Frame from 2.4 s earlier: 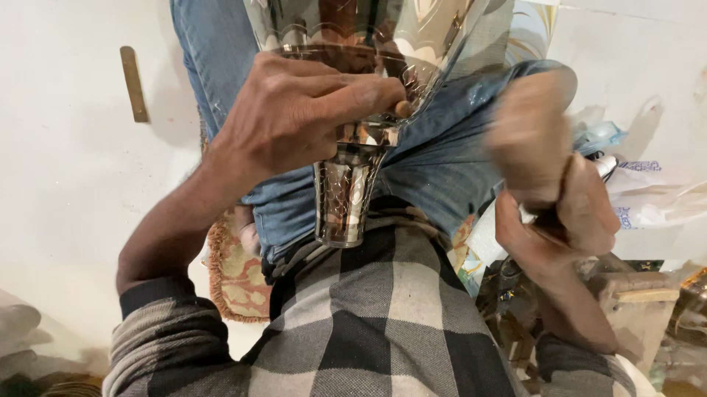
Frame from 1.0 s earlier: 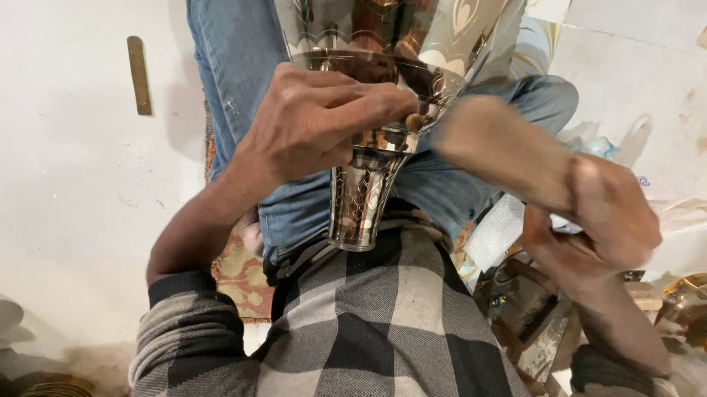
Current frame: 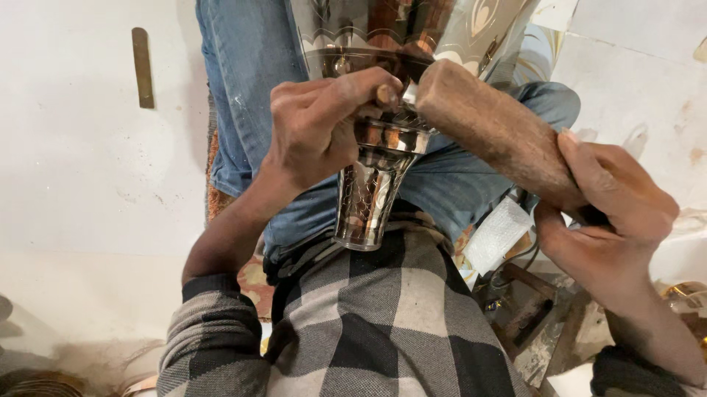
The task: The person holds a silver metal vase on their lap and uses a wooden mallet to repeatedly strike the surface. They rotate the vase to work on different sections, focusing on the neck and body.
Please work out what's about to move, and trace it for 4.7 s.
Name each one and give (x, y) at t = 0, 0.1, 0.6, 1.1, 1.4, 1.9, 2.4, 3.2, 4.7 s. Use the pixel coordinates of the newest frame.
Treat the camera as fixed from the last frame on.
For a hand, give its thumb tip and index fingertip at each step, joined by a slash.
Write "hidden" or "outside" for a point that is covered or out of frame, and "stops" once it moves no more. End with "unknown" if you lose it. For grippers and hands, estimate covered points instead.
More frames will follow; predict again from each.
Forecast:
silver engraved metal vase: (391, 66) (390, 67) (389, 63) (389, 60) (389, 60) (387, 56) (388, 54) (387, 52) (397, 55)
wooden mallet stick: (504, 139) (508, 138) (522, 121) (484, 124) (514, 130) (568, 100) (469, 121) (525, 109) (462, 109)
small engraving chisel: (383, 97) (397, 101) (391, 105) (384, 98) (380, 93) (385, 101) (381, 102) (375, 104) hidden
left hand: (357, 86)/(389, 77) (357, 87)/(396, 72) (350, 94)/(389, 84) (346, 102)/(378, 86) (356, 87)/(386, 73) (349, 89)/(388, 73) (337, 104)/(359, 75) (347, 90)/(371, 77) (339, 98)/(365, 87)
right hand: (554, 200)/(564, 143) (550, 205)/(564, 145) (574, 183)/(598, 129) (579, 205)/(587, 132) (571, 189)/(587, 134) (566, 182)/(580, 104) (580, 202)/(569, 113) (561, 177)/(590, 95) (577, 191)/(545, 108)

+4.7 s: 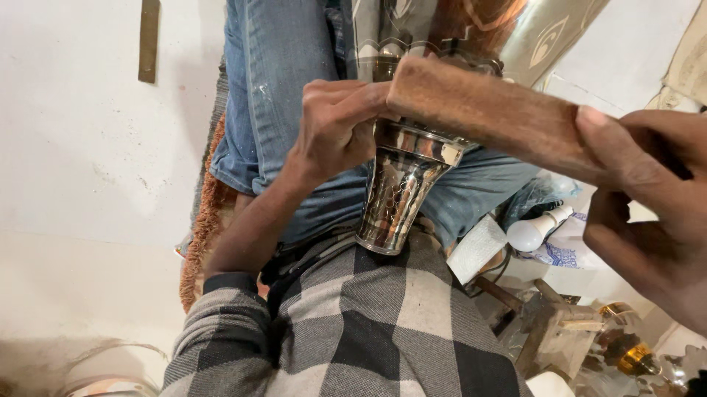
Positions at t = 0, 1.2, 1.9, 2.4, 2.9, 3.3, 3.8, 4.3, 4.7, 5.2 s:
silver engraved metal vase: (442, 62) (443, 41) (434, 20) (433, 30) (436, 22) (434, 13) (437, 14) (472, 6) (494, 20) (487, 6)
wooden mallet stick: (506, 119) (523, 126) (469, 77) (499, 61) (473, 73) (439, 56) (469, 57) (556, 114) (490, 141) (540, 119)
small engraving chisel: hidden (394, 105) (381, 94) (371, 87) hidden hidden hidden (508, 7) outside (564, 19)
left hand: (375, 96)/(405, 88) (372, 86)/(402, 82) (350, 89)/(371, 77) (357, 71)/(382, 73) (343, 92)/(364, 89) (340, 91)/(356, 75) (336, 84)/(347, 76) (497, 27)/outside outside (520, 48)/outside
right hand: (600, 205)/(599, 124) (595, 195)/(598, 106) (617, 141)/(551, 84) (606, 147)/(562, 39) (610, 132)/(545, 50) (583, 121)/(501, 40) (613, 129)/(534, 42) (517, 157)/(514, 134) (452, 177)/(465, 170) (476, 155)/(490, 149)

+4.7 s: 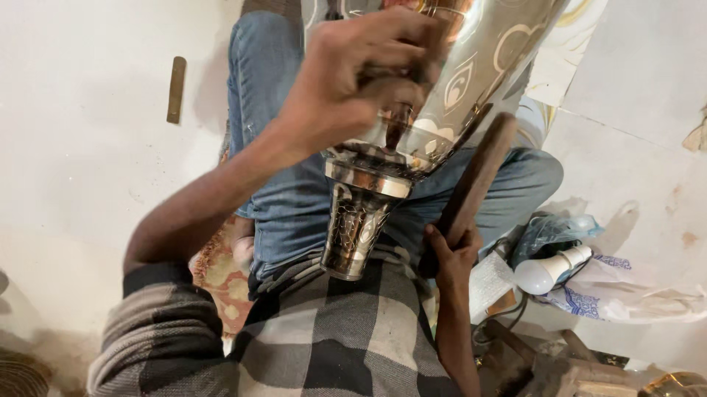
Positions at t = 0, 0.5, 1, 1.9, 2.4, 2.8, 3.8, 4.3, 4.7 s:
silver engraved metal vase: (407, 95) (395, 85) (397, 104) (390, 107) (388, 104) (388, 105) (387, 106) (384, 102) (384, 99)
wooden mallet stick: (471, 190) (513, 172) (479, 185) (523, 188) (507, 189) (520, 209) (510, 227) (519, 251) (531, 267)
small engraving chisel: (415, 77) (461, 96) (471, 135) (469, 148) (466, 150) (464, 159) (452, 173) (446, 176) (441, 176)
left hand: (408, 74)/(434, 46) (435, 116)/(463, 67) (429, 121)/(494, 115) (436, 125)/(487, 131) (434, 130)/(482, 135) (437, 135)/(489, 145) (428, 145)/(449, 157) (422, 149)/(449, 171) (417, 148)/(451, 170)
right hand: (432, 222)/(447, 216) (451, 203)/(466, 198) (438, 212)/(447, 208) (470, 219)/(482, 219) (462, 225)/(474, 224) (459, 228)/(469, 227) (447, 236)/(454, 238) (445, 237)/(454, 242) (447, 236)/(460, 242)

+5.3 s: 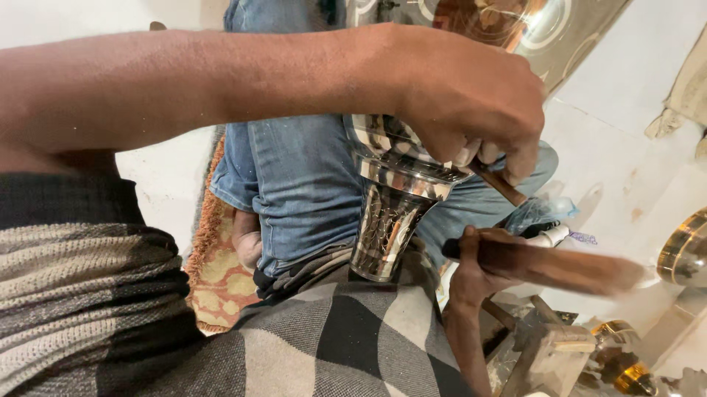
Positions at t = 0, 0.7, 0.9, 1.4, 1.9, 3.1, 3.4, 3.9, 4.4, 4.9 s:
silver engraved metal vase: (440, 82) (437, 72) (438, 69) (445, 56) (465, 67) (458, 110) (469, 108) (454, 104) (474, 104) (467, 106)
wooden mallet stick: (548, 267) (520, 229) (525, 238) (589, 271) (555, 198) (562, 142) (554, 147) (586, 188) (488, 194) (553, 188)
small engraving chisel: (494, 181) (478, 179) (477, 177) (478, 168) (426, 82) (461, 140) (477, 146) (504, 157) (522, 159) (516, 154)
left hand: (465, 140)/(479, 151) (457, 128)/(466, 152) (449, 126)/(462, 152) (438, 115)/(463, 136) (428, 88)/(450, 54) (425, 150)/(462, 126) (440, 161)/(492, 126) (452, 149)/(498, 145) (495, 137)/(525, 143) (470, 139)/(518, 138)
right hand: (472, 229)/(492, 236) (466, 235)/(481, 236) (478, 230)/(487, 239) (504, 231)/(523, 234) (483, 211)/(505, 200) (595, 212)/(626, 163) (594, 202)/(629, 137) (526, 230)/(559, 208) (477, 239)/(509, 203) (528, 222)/(547, 207)

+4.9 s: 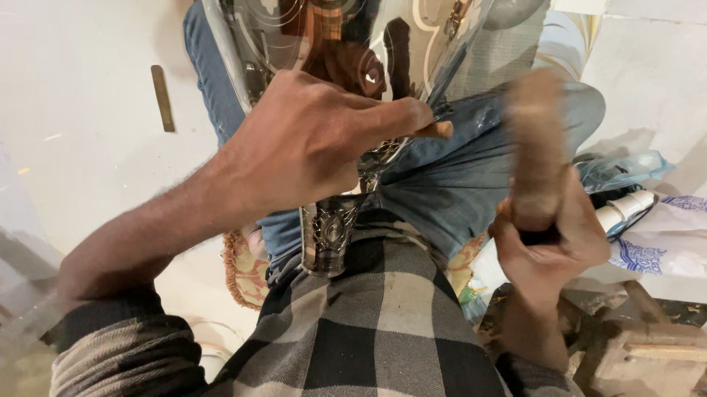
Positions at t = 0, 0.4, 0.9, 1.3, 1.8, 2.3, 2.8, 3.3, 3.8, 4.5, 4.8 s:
silver engraved metal vase: (342, 86) (342, 85) (342, 84) (340, 85) (341, 79) (344, 77) (341, 74) (339, 74) (334, 71) (344, 67) (341, 69)
wooden mallet stick: (537, 157) (554, 132) (481, 114) (447, 100) (469, 119) (480, 181) (498, 197) (535, 153) (473, 43) (556, 167) (483, 191)
small engraving chisel: (426, 130) (415, 120) (392, 116) (344, 122) (384, 129) (425, 136) (421, 151) (409, 128) (321, 118) (425, 140) (428, 155)
left hand: (362, 123)/(424, 109) (352, 128)/(402, 104) (331, 151)/(377, 98) (325, 159)/(319, 109) (336, 138)/(360, 100) (365, 125)/(425, 115) (373, 124)/(438, 128) (352, 125)/(403, 102) (319, 138)/(310, 95) (353, 132)/(408, 121) (360, 124)/(428, 123)
right hand: (508, 203)/(527, 183) (518, 203)/(551, 147) (549, 190)/(551, 114) (561, 190)/(523, 110) (553, 191)/(573, 112) (481, 238)/(511, 182) (486, 232)/(524, 208) (520, 216)/(566, 153) (622, 124)/(505, 54) (514, 219)/(543, 192) (450, 240)/(489, 191)

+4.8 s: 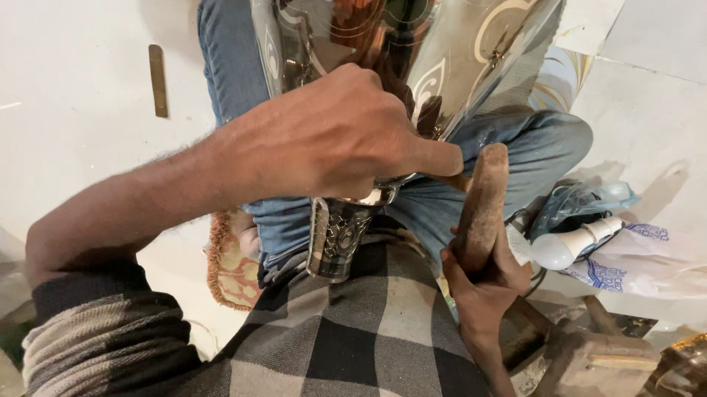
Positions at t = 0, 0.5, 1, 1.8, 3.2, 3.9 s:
silver engraved metal vase: (378, 90) (376, 88) (369, 89) (371, 83) (360, 83) (366, 71)
wooden mallet stick: (482, 212) (496, 220) (522, 149) (513, 181) (521, 127) (605, 244)
small engraving chisel: (451, 180) (451, 182) (415, 138) hidden (395, 127) (431, 156)
left hand: (389, 144)/(453, 151) (399, 146)/(455, 147) (357, 150)/(400, 114) (381, 140)/(435, 127) (358, 148)/(382, 101) (383, 139)/(429, 142)
right hand: (447, 254)/(487, 212) (476, 242)/(515, 225) (554, 219)/(581, 161) (524, 228)/(565, 191) (557, 196)/(597, 141) (514, 215)/(515, 212)

